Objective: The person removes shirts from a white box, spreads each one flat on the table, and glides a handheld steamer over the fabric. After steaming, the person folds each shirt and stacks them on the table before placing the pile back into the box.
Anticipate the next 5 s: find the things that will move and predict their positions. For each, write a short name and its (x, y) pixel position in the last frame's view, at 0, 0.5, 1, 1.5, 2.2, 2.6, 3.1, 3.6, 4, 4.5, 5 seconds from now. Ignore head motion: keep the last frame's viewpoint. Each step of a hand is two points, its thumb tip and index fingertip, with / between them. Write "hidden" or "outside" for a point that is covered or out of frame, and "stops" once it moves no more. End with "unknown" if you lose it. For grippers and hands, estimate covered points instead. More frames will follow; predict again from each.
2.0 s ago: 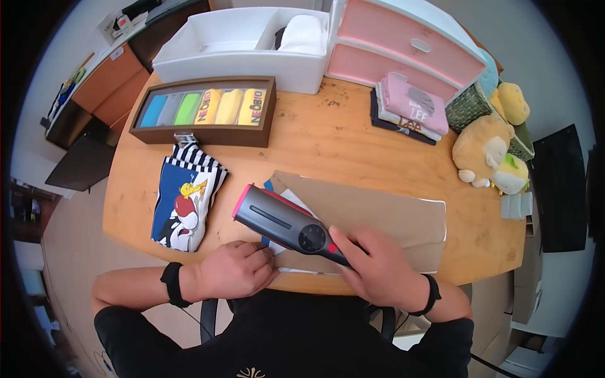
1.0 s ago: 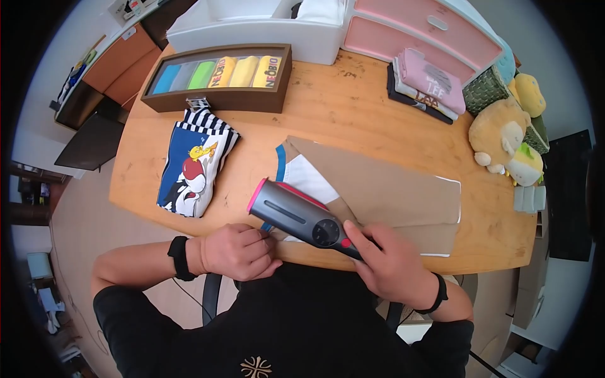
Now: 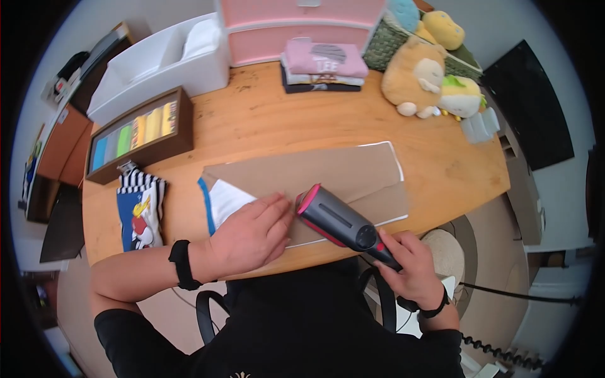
gray and pink handheld steamer: (348, 225) (405, 224) (448, 198) (447, 157) stops
white and tan Big Burger shirt: (301, 189) (301, 189) (301, 189) (301, 189) (317, 203) (315, 201) (299, 206) (305, 208) (301, 210) (281, 200) (281, 210)
left hand: (284, 242)/(293, 213) (292, 246)/(304, 206) (298, 239)/(313, 199) (377, 153)/(379, 136) (389, 156)/(396, 147) (377, 156)/(383, 151) (343, 146)/(341, 138) (340, 153)/(334, 145) (318, 155)/(316, 138) (222, 244)/(209, 237) (233, 255)/(213, 231)
right hand: (378, 263)/(379, 232) (418, 266)/(427, 237) (448, 242)/(460, 219) (453, 182)/(452, 175) (386, 181)/(397, 172) (387, 187)/(399, 175) (336, 199)/(346, 186) (358, 199)/(357, 168) (339, 211)/(339, 158) (328, 200)/(316, 154) (211, 185)/(202, 184)

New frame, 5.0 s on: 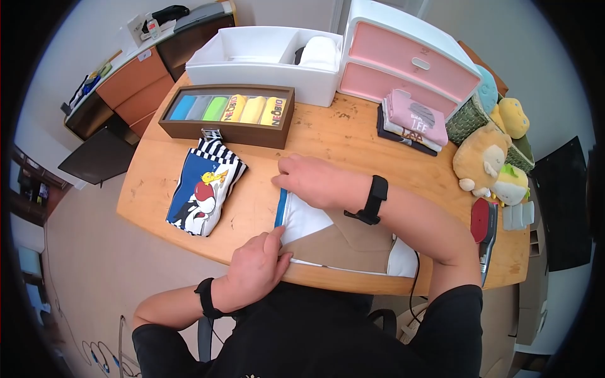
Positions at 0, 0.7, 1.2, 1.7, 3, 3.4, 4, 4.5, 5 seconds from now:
white and tan Big Burger shirt: (338, 234) (382, 230) (383, 237) (392, 227) (391, 231) (399, 230) (406, 213) stops
left hand: (288, 257)/(280, 229) (363, 279)/(380, 268) (365, 206)/(374, 192) (360, 217)/(357, 206) (394, 214)/(399, 207) (365, 251)/(391, 230) (395, 185)/(390, 180) (374, 198)/(365, 197) (376, 201)/(364, 203)
right hand: (292, 188)/(283, 183) (386, 204)/(377, 203) (411, 243)/(422, 216) (421, 225)/(425, 216) (398, 238)/(408, 204) (396, 292)/(407, 251) (430, 225)/(429, 223) (424, 241)/(428, 233) (424, 234)/(428, 233)

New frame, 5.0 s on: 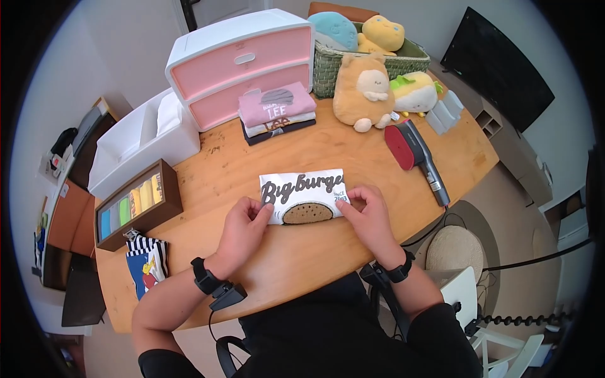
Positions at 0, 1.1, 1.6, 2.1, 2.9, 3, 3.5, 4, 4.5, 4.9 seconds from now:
white and tan Big Burger shirt: (303, 198) (307, 200) (301, 195) (301, 198) (301, 198) (301, 198) (302, 200) (276, 96) (278, 102) (265, 98)
left hand: (270, 205)/(263, 213) (332, 174)/(324, 173) (295, 224)/(298, 188) (293, 225)/(296, 185) (273, 222)/(260, 189) (272, 199)/(261, 175) (282, 197)/(272, 185) (249, 85)/(242, 86) (244, 88)/(244, 100) (228, 107)/(225, 109)
right hand: (339, 201)/(345, 197) (337, 195)/(340, 194) (336, 199)/(344, 187) (317, 222)/(307, 185) (341, 211)/(334, 174) (343, 199)/(336, 165) (327, 191)/(322, 177) (294, 78)/(293, 71) (296, 83)/(301, 92) (270, 116)/(264, 96)

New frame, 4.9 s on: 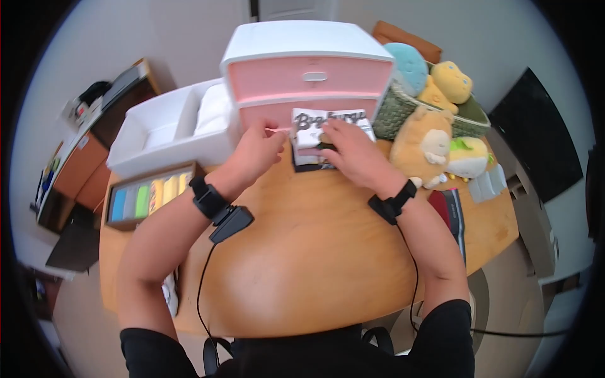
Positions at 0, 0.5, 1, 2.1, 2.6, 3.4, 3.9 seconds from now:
navy striped cartoon shirt: (170, 291) (170, 291) (157, 275) (331, 254) (291, 277) (297, 287) (315, 256)
left hand: (286, 129)/(280, 127) (147, 284)/(135, 274) (155, 280)/(134, 268) (317, 279)/(328, 274) (237, 292)/(241, 284) (246, 268)/(244, 255) (258, 247)/(258, 230)
right hand: (327, 152)/(327, 127) (322, 235)/(312, 224) (282, 277)/(273, 269) (384, 220)/(379, 209) (328, 265)/(322, 242) (317, 277)/(314, 259) (357, 225)/(357, 212)

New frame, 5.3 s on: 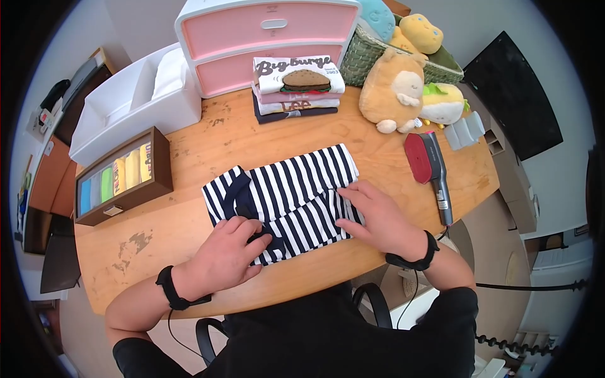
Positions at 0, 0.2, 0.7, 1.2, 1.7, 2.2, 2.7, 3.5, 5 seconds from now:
navy striped cartoon shirt: (285, 203) (285, 204) (286, 204) (270, 214) (255, 220) (253, 220) (263, 219) (266, 225) (269, 218)
left hand: (254, 267)/(267, 240) (256, 267)/(267, 240) (258, 265)/(271, 232) (204, 254)/(200, 245) (212, 262)/(207, 239) (203, 245)/(194, 223) (229, 280)/(222, 254) (266, 299)/(271, 292) (216, 268)/(208, 257)
right hand: (341, 222)/(342, 192) (332, 211)/(337, 191) (355, 196)/(358, 182) (338, 228)/(326, 199) (340, 229)/(327, 199) (344, 229)/(334, 197) (361, 232)/(352, 220) (327, 257)/(319, 251) (362, 213)/(361, 201)

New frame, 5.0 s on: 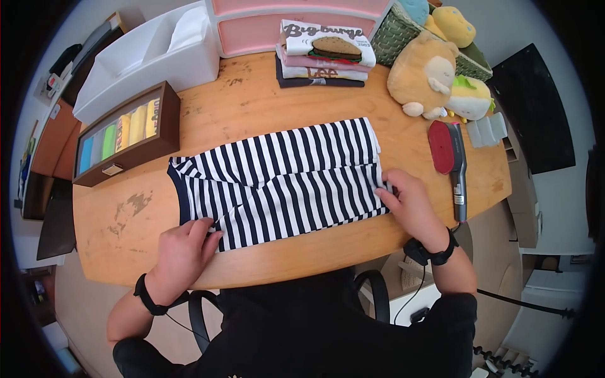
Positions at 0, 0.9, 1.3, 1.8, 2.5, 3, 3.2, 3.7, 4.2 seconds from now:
navy striped cartoon shirt: (281, 187) (278, 186) (280, 185) (278, 185) (277, 186) (270, 189) (265, 191) (257, 189) (259, 188)
left hand: (217, 237)/(210, 225) (237, 231)/(228, 216) (285, 215)/(272, 209) (270, 202)/(262, 191) (262, 235)/(258, 223) (227, 245)/(223, 230) (222, 244)/(219, 232) (206, 252)/(205, 240) (192, 245)/(195, 234)
right hand: (380, 195)/(380, 181) (378, 190)/(379, 168) (382, 196)/(383, 178) (379, 185)/(378, 173) (381, 185)/(384, 176) (358, 194)/(355, 187) (293, 202)/(284, 190) (278, 178)/(273, 172) (284, 171)/(289, 166)

